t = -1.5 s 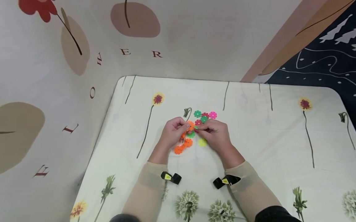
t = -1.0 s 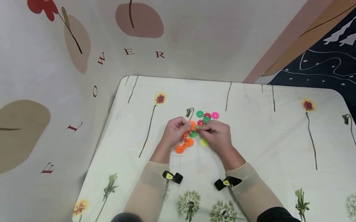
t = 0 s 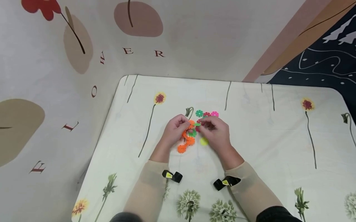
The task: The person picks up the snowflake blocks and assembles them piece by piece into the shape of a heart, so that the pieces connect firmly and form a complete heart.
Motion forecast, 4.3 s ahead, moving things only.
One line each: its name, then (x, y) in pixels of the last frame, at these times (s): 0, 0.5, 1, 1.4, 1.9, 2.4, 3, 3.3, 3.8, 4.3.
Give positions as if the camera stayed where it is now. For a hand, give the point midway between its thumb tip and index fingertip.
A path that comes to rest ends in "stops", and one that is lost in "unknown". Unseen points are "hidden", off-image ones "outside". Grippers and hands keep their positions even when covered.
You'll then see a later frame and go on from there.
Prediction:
light green snowflake block: (197, 125) (194, 122) (194, 122) (193, 121) (194, 122) (194, 123) (190, 124) hidden hidden hidden
light green snowflake block: (193, 133) (193, 133) (195, 128) (200, 121) (198, 122) (198, 123) (195, 122) (193, 120) (191, 117) (191, 116)
left hand: (184, 124) (181, 122) (180, 122) (180, 120) (182, 122) (182, 123) (187, 123) (186, 119) (182, 114) (180, 113)
right hand: (194, 125) (188, 133) (190, 128) (197, 119) stops

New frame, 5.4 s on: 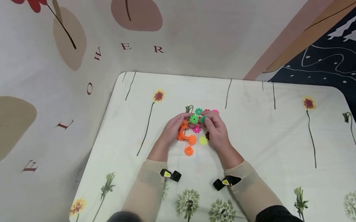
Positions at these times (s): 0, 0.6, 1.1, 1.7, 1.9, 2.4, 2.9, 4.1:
dark green snowflake block: (204, 120) (200, 120) (199, 120) (199, 120) (198, 121) (197, 121) (197, 123) (198, 124)
right hand: (199, 119) (196, 119) (196, 119) (194, 122) (193, 123) stops

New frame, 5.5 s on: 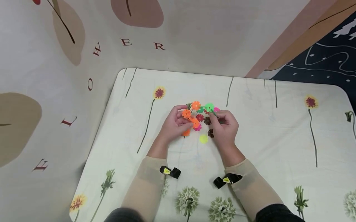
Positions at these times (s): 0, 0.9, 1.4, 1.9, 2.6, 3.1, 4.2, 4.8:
orange snowflake block chain: (187, 115) (191, 113) (188, 113) (186, 110) (186, 106) (187, 105) (189, 104) (193, 98)
light green snowflake block: (202, 107) (209, 112) (207, 114) (203, 116) (202, 112) (202, 114) (205, 114) (205, 112)
light green snowflake block: (209, 107) (213, 116) (209, 118) (202, 121) (202, 117) (200, 120) (201, 119) (201, 117)
dark green snowflake block: (214, 113) hidden hidden (197, 127) (198, 123) stops
left hand: (184, 115) (179, 112) (178, 110) (177, 109) (187, 115) (193, 125) (191, 127) (194, 125)
right hand: (208, 115) (203, 114) (201, 117) (196, 121) (198, 118) stops

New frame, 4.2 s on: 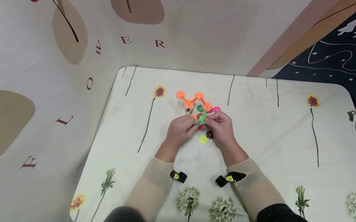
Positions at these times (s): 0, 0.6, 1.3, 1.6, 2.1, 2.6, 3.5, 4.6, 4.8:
orange snowflake block chain: (190, 103) (194, 96) (193, 99) (192, 99) (195, 97) (187, 100) (174, 105) (171, 105) (171, 105)
light green snowflake block: (206, 113) (206, 111) (206, 112) (205, 112) (205, 112) (202, 110) (191, 107) (188, 106) (187, 106)
light green snowflake block: (202, 118) (202, 116) (201, 116) (201, 116) (200, 116) (200, 116) (194, 113) (191, 111) (191, 111)
left hand: (192, 126) (195, 125) (193, 127) (193, 126) (191, 126) (198, 124) (188, 115) (186, 113) (185, 113)
right hand: (201, 119) (200, 117) (200, 119) (200, 117) (197, 118) (198, 115) (193, 124) stops

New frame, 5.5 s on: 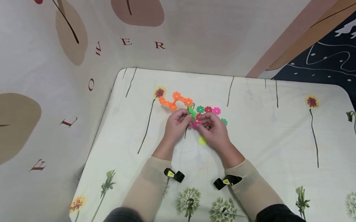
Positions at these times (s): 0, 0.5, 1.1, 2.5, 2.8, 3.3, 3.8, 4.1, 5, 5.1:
orange snowflake block chain: (173, 105) (174, 105) (172, 107) (167, 109) (166, 109) (166, 110) (166, 110) (166, 111) stops
light green snowflake block: (190, 108) (190, 108) (188, 107) (182, 106) (181, 106) (181, 106) (181, 106) (181, 107) (185, 108) (185, 108)
pink snowflake block: (195, 125) (197, 125) (196, 124) (196, 119) (195, 119) (195, 118) (195, 119) (196, 118) (199, 119) (199, 118)
dark green snowflake block: (224, 122) (224, 122) (224, 122) (224, 122) (222, 121) (219, 119) (207, 118) (203, 123) stops
left hand: (187, 115) (188, 116) (187, 114) (183, 111) (182, 111) (182, 111) (181, 111) (182, 112) (185, 114) (186, 114)
right hand: (193, 122) (198, 125) (196, 121) (214, 114) (215, 118) (213, 114) (201, 120) (199, 125) stops

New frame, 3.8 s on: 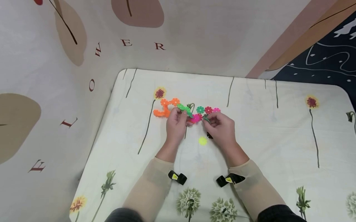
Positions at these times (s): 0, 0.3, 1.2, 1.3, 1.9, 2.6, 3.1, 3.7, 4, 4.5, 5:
orange snowflake block chain: (166, 111) (166, 112) (168, 112) (169, 113) (169, 112) (169, 112) (170, 113) (173, 111) (179, 111) (188, 110) (183, 111)
light green snowflake block: (181, 107) (181, 107) (184, 109) (185, 109) (186, 109) (185, 108) (186, 108) (189, 106) (194, 102) (199, 98) (188, 95)
light green snowflake block: (186, 110) (188, 110) (190, 112) (191, 111) (191, 112) (191, 111) (191, 110) (194, 108) (200, 105) (205, 100) (194, 94)
dark green snowflake block: (190, 115) (191, 115) (194, 116) (195, 116) (195, 116) (195, 116) (196, 114) (201, 111) (204, 108) (210, 102) (200, 93)
pink snowflake block: (195, 119) (196, 119) (199, 119) (199, 119) (199, 120) (200, 120) (201, 118) (207, 113) (211, 110) (216, 105) (207, 93)
dark green snowflake block: (206, 119) (203, 124) (204, 124) (204, 124) (204, 125) (204, 124) (207, 121) (214, 117) (217, 113) (222, 107) (213, 92)
left hand: (181, 111) (182, 112) (185, 114) (186, 114) (186, 116) (185, 116) (187, 115) (188, 115) (169, 106) (181, 112) (181, 116)
right hand: (201, 121) (199, 125) (199, 126) (199, 127) (199, 128) (199, 126) (201, 122) (207, 116) (212, 113) (217, 107) (214, 109)

